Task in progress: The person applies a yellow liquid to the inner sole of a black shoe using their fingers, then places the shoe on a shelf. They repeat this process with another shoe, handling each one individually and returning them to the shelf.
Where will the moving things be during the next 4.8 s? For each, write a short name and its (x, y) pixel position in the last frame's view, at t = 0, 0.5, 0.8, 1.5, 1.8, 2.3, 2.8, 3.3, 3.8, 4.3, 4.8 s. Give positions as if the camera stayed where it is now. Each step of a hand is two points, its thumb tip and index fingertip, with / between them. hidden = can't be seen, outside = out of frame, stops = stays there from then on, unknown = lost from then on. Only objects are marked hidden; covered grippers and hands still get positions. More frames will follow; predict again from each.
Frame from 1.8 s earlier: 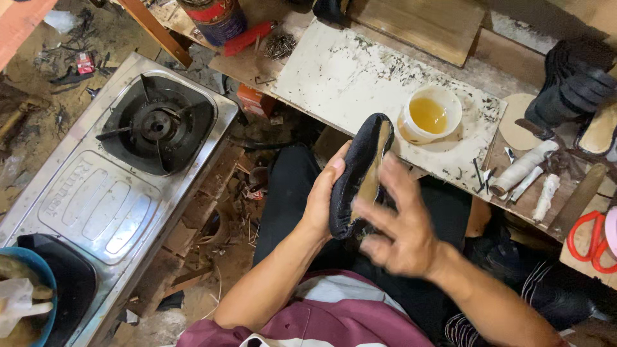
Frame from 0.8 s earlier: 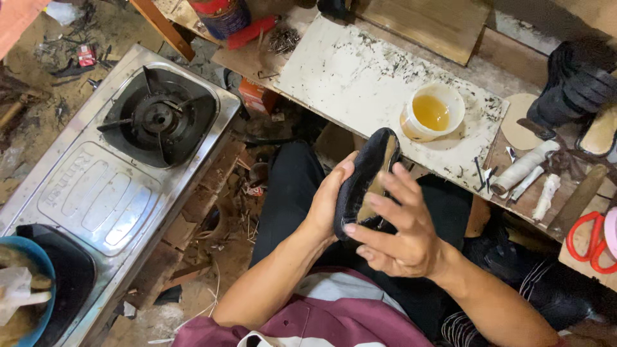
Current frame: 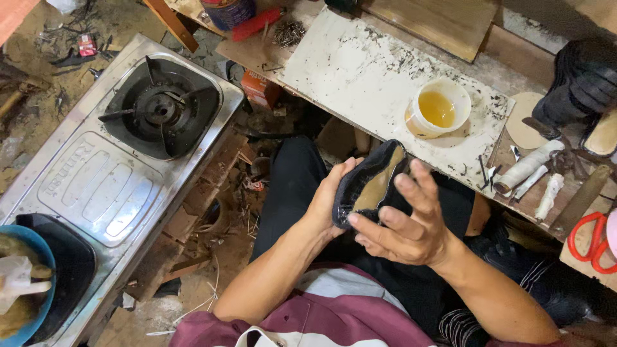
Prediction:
black shoe with tan insole: (370, 183) (370, 182) (369, 176) (369, 184) (369, 187) (378, 185) (383, 189) (383, 205) (350, 171) (314, 170) (347, 187)
left hand: (348, 159)/(375, 160) (349, 159)/(380, 154) (354, 162)/(370, 137) (353, 164)/(371, 152) (353, 165)/(379, 157) (351, 177)/(371, 148) (345, 204)/(370, 157) (337, 217)/(374, 177) (267, 181)/(343, 165) (277, 163)/(307, 148) (327, 201)/(345, 152)
right hand: (353, 238)/(347, 221) (365, 249)/(356, 232) (358, 253)/(349, 238) (355, 247)/(349, 230) (356, 253)/(351, 239) (358, 267)/(350, 246) (384, 227)/(379, 206) (428, 189)/(428, 165) (397, 218)/(430, 154) (408, 157)/(427, 128) (414, 142)/(413, 139)

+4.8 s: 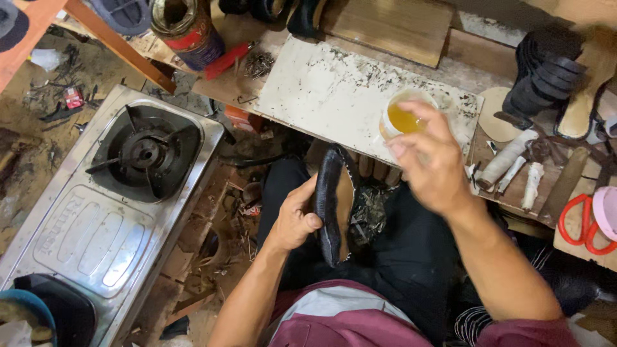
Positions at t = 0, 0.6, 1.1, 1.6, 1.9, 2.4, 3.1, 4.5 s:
black shoe with tan insole: (335, 204) (350, 213) (344, 212) (316, 200) (317, 211) (332, 211) (343, 217) (344, 234)
left hand: (316, 223)/(330, 169) (331, 226)/(347, 172) (326, 212)/(345, 169) (289, 173)/(319, 170) (291, 189)/(320, 169) (306, 187)/(336, 172) (321, 185)/(346, 172) (312, 201)/(341, 198)
right hand: (392, 153)/(391, 149) (370, 187)/(360, 166) (352, 207)/(341, 190) (388, 132)/(404, 107) (400, 128)/(414, 115) (405, 158)/(392, 160) (373, 198)/(362, 173) (401, 204)/(408, 153)

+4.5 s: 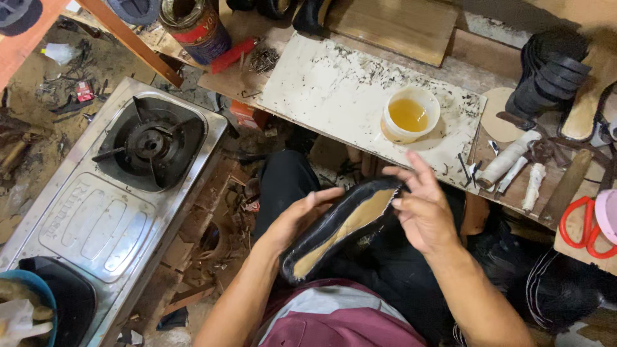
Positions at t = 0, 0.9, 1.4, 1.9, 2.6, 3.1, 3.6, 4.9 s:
black shoe with tan insole: (342, 228) (344, 77) (361, 6) stops
left hand: (312, 195)/(342, 194) (293, 113)/(310, 103) (329, 20)/(341, 24) (332, 34)/(338, 31) (331, 112)/(336, 105) (305, 189)/(312, 177) (345, 67)/(347, 58) (334, 83)/(336, 79)
right hand: (400, 202)/(409, 152) (426, 141)/(452, 119) (422, 145)/(437, 126) (425, 150)/(441, 130) (422, 145)/(440, 125) (417, 135)/(432, 117) (415, 133)/(430, 115) outside

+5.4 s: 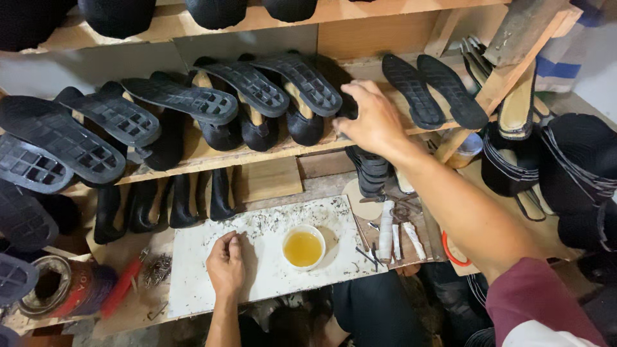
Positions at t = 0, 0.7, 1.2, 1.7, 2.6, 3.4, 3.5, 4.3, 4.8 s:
black rubber sole: (337, 85) (405, 80) (440, 76) (449, 94) stops
black rubber sole: (341, 96) (409, 85) (442, 81) hidden hidden hidden hidden hidden hidden
black rubber sole: (413, 91) (412, 90) (445, 85) hidden hidden hidden hidden hidden hidden
black rubber sole: (302, 82) (302, 82) (302, 82) (302, 82) (368, 86) (383, 99) (383, 99) (383, 99) (389, 99)
black rubber sole: (247, 85) (247, 85) (247, 85) (247, 85) (247, 85) (322, 46) (344, 47) (362, 111) (362, 111)
right hand: (339, 123)/(345, 85) (415, 114)/(421, 76) (451, 106)/(462, 71) (372, 116)/(376, 81) (361, 110)/(366, 79) (376, 49)/(372, 36) (395, 48)/(392, 34) (406, 124)/(398, 94) (410, 145)/(400, 103)

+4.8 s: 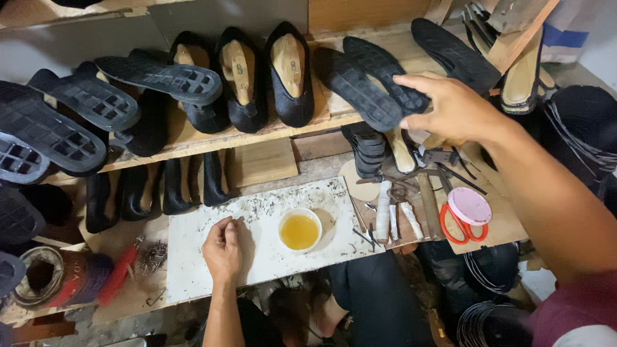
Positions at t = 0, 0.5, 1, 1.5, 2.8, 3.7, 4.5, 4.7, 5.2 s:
black rubber sole: (386, 73) (452, 54) (453, 56) (451, 54) (461, 53) (456, 57) (434, 66) stops
black rubber sole: (358, 89) (358, 89) (358, 89) (358, 89) (404, 67) stops
black rubber sole: (159, 78) (159, 78) (159, 78) (159, 78) (159, 78) (159, 78) (159, 78) (159, 78) (119, 70)
left hand: (230, 224)/(230, 219) (230, 226)/(229, 220) (228, 226)/(228, 220) (228, 226)/(229, 220) (232, 225)/(232, 220) (232, 226)/(233, 220) (237, 222)/(238, 216) (238, 219)/(238, 214) (245, 217)/(245, 210)
right hand: (408, 123)/(397, 77) (478, 81)/(486, 47) (482, 74)/(499, 44) (464, 88)/(485, 56) (409, 100)/(420, 71) (493, 79)/(497, 54) (356, 129)/(352, 99) (264, 123)/(241, 89) (148, 78)/(112, 47)

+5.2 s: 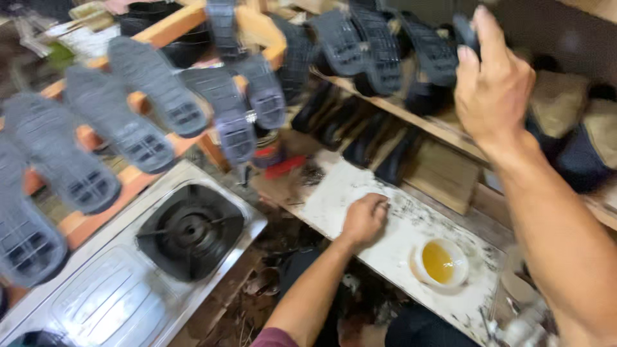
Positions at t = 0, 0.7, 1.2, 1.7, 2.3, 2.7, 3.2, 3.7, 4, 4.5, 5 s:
black rubber sole: (467, 35) (438, 40) (388, 217) (388, 248) outside outside outside outside outside hidden hidden
black rubber sole: (429, 48) (433, 49) (388, 220) (387, 250) outside outside outside hidden hidden hidden hidden
pair of black rubber soles: (359, 43) (359, 43) (359, 43) (359, 43) (359, 43) (359, 43) (359, 43) (359, 43) (358, 38) (356, 148) (349, 235)
left hand: (384, 203)/(386, 197) (388, 202)/(391, 197) (333, 202)/(382, 177) (344, 214)/(395, 206) (379, 199)/(380, 189) (378, 218)/(379, 212) (382, 219)/(383, 213) (331, 91)/(303, 76) (363, 48)/(325, 22) (355, 201)/(335, 169) (338, 254)/(339, 241)
right hand: (473, 54)/(483, 15) (439, 67)/(456, 29) (401, 276)/(418, 256) (392, 306)/(407, 282) outside outside outside (584, 317)/(616, 289) (525, 323)/(539, 292) (409, 303)/(430, 261) (377, 261)/(394, 227)

